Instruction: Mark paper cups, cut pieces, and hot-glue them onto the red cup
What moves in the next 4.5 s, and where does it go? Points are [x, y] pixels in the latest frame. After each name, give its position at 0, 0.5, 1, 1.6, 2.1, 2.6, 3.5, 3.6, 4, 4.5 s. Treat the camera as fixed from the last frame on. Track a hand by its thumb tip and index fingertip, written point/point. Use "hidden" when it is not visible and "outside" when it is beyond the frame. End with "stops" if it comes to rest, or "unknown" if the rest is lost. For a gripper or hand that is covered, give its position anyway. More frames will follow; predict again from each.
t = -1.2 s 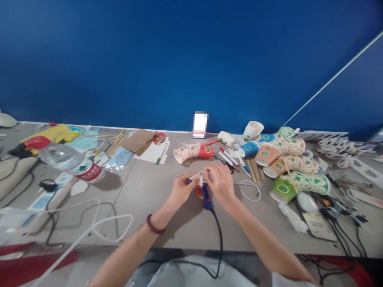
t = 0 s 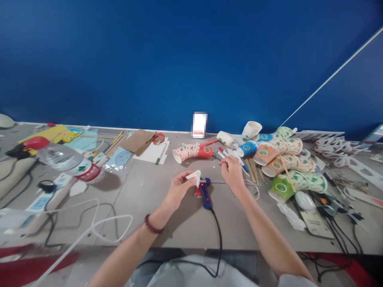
left hand: [197, 177]/[196, 173] [197, 177]/[194, 173] [198, 177]/[199, 175] [198, 182]/[204, 180] [196, 180]/[200, 179] [196, 182]/[198, 186] [197, 179]/[197, 182] stops
right hand: [225, 163]/[221, 166] [217, 163]/[214, 157] [201, 175]/[196, 176] [203, 174]/[200, 178] [202, 176]/[199, 179] [201, 177]/[201, 183] [201, 176]/[198, 178] [201, 176]/[198, 177] [201, 176]/[197, 178] [202, 175]/[199, 180]

